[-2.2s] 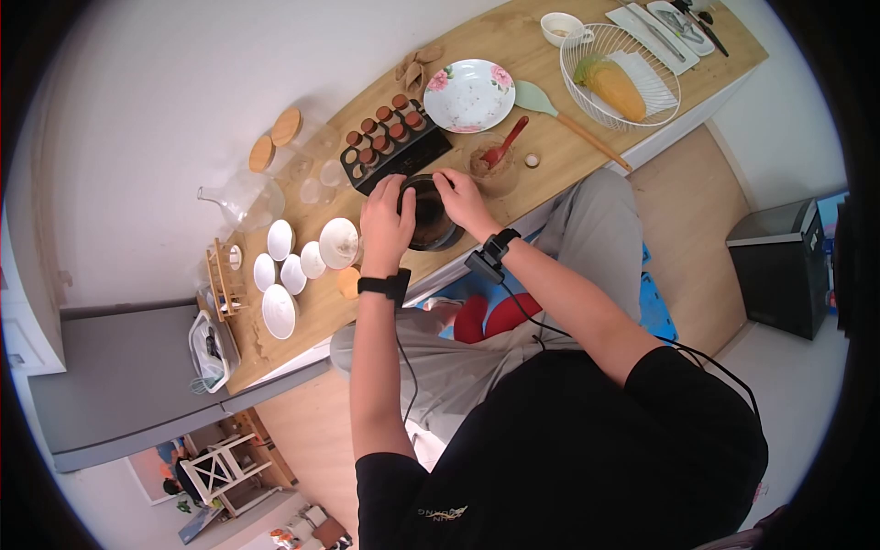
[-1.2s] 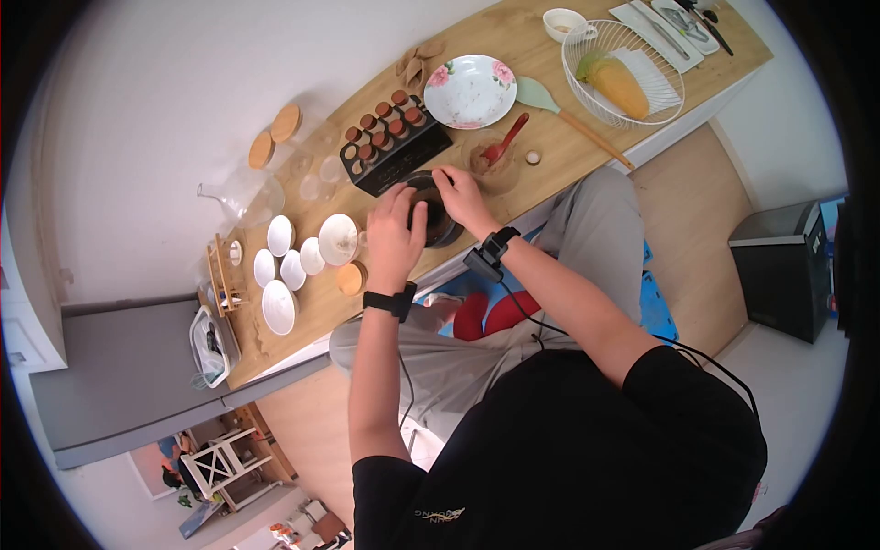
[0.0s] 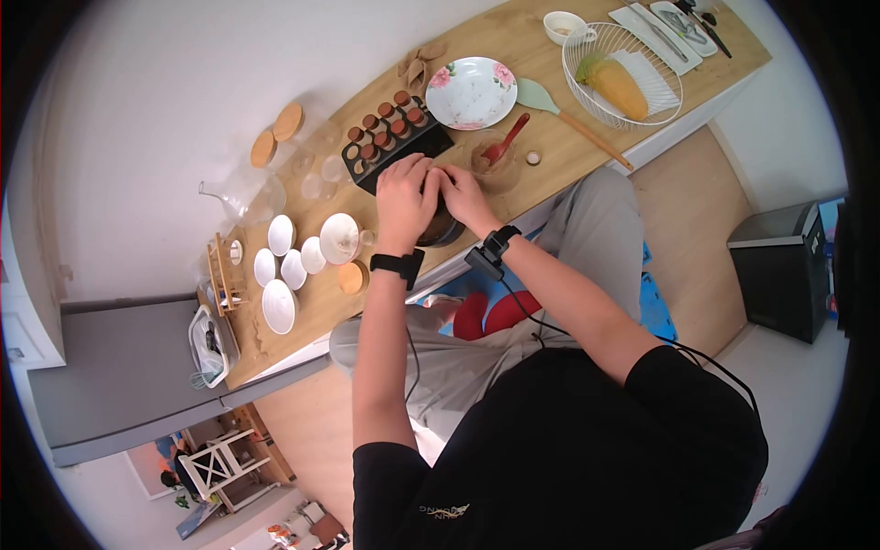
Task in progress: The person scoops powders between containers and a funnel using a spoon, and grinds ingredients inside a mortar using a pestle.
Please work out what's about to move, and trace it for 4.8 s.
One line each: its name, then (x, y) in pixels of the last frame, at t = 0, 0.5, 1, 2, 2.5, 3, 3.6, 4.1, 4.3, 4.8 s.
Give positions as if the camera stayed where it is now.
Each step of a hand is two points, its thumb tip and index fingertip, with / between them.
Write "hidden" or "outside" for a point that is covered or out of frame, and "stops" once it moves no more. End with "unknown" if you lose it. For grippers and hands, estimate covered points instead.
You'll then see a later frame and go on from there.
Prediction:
black stone pestle: hidden (427, 218) (422, 195) (418, 200) (416, 203) (427, 194) (403, 210) (416, 213) (416, 206) (427, 203)
left hand: (435, 174)/(430, 162) (434, 207)/(430, 195) (418, 167)/(414, 160) (441, 187)/(439, 178) (401, 183)/(398, 186) (434, 178)/(425, 182) (400, 190)/(392, 197) (410, 196)/(401, 202) (410, 190)/(402, 195) (423, 187)/(416, 189)

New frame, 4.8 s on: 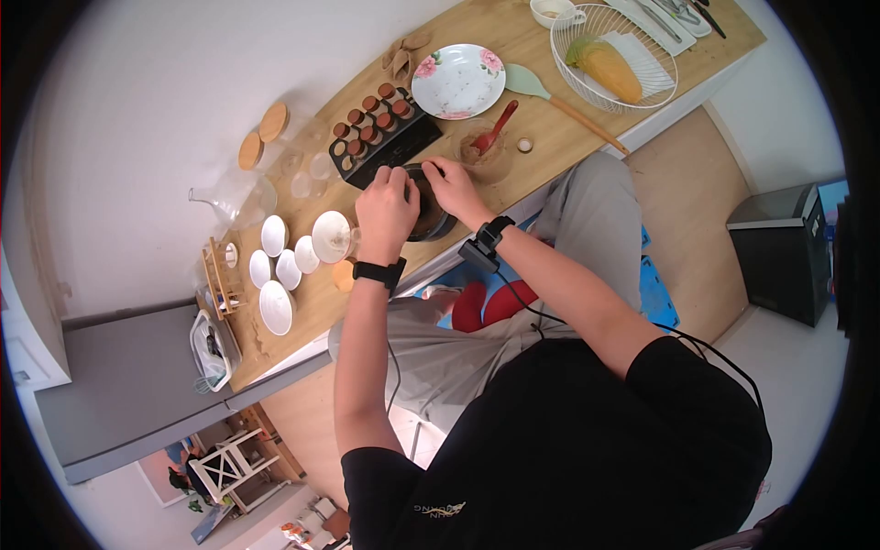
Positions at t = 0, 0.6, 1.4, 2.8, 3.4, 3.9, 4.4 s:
left hand: (411, 181)/(404, 184) (396, 190)/(389, 197) (395, 189)/(388, 200) (389, 188)/(382, 197) (395, 175)/(386, 182) (417, 175)/(411, 180) (401, 190)/(393, 200)

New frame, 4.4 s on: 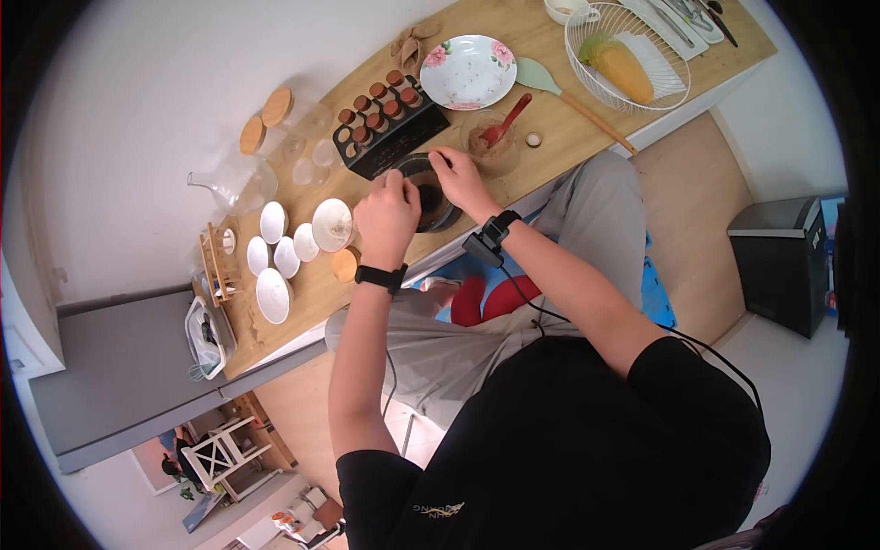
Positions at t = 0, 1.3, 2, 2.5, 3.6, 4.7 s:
left hand: (407, 180)/(399, 189) (401, 180)/(394, 188) (402, 178)/(395, 186) (399, 160)/(394, 166) (413, 176)/(404, 184) (407, 159)/(399, 165)

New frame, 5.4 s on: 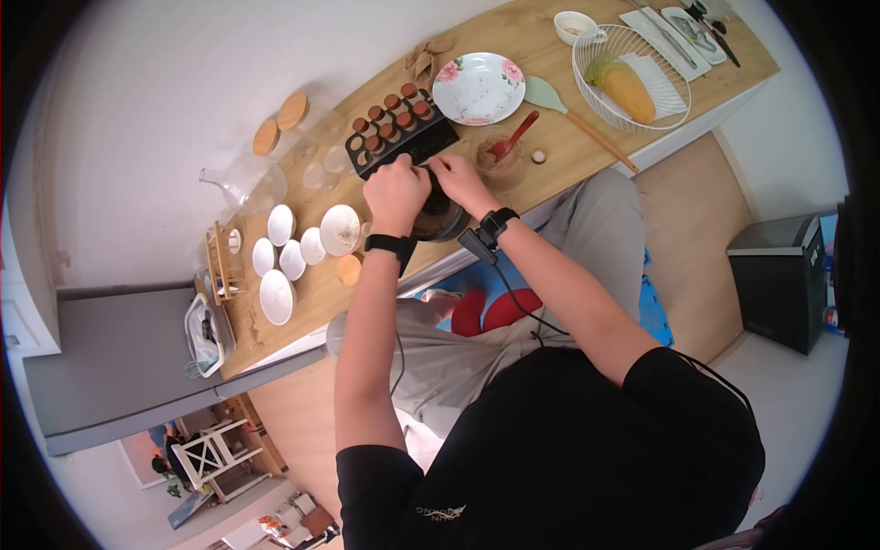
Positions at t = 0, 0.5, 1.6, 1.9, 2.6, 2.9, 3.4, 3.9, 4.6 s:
left hand: (415, 168)/(406, 176) (428, 189)/(421, 194) (404, 168)/(397, 175) (432, 192)/(423, 197) (420, 195)/(412, 200) (416, 166)/(408, 173) (429, 183)/(421, 188) (414, 200)/(406, 208) (408, 187)/(400, 196)

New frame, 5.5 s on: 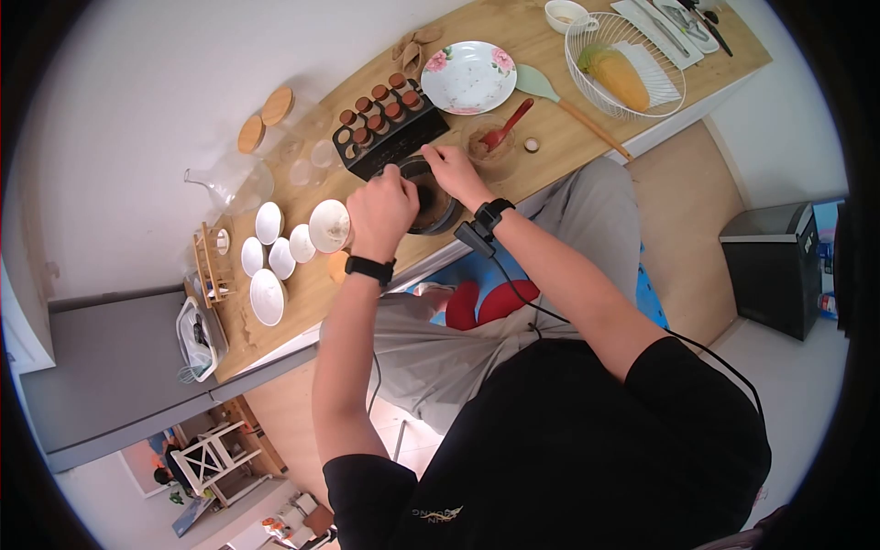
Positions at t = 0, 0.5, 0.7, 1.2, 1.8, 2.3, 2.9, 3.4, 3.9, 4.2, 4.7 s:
left hand: (402, 179)/(394, 187) (395, 159)/(388, 168) (398, 187)/(390, 194) (396, 164)/(389, 173) (403, 161)/(394, 169) (421, 165)/(412, 171) (423, 172)/(414, 180) (403, 193)/(396, 200) (396, 168)/(389, 176) (417, 189)/(409, 196) (396, 181)/(389, 189)

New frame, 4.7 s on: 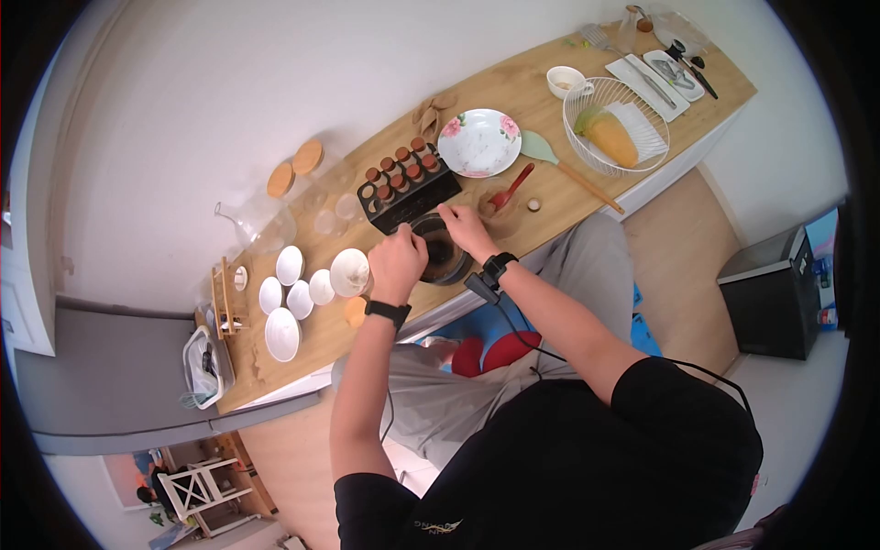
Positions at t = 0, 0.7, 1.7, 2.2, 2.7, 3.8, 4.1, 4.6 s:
black stone pestle: (430, 252) (424, 250) (423, 246) (414, 239) (411, 248) (415, 245) (417, 242) (414, 264)
left hand: (415, 234)/(409, 240) (407, 232)/(402, 240) (408, 226)/(402, 230) (410, 229)/(407, 227) (380, 305)/(372, 292) (375, 276)/(369, 265) (378, 277)/(370, 264) (408, 255)/(400, 244)
right hand: (440, 205)/(448, 223) (440, 205)/(450, 224) (440, 205)/(450, 224) (420, 251)/(421, 227) (413, 259)/(411, 237) (417, 255)/(416, 232) (420, 251)/(417, 225) (408, 268)/(413, 249)

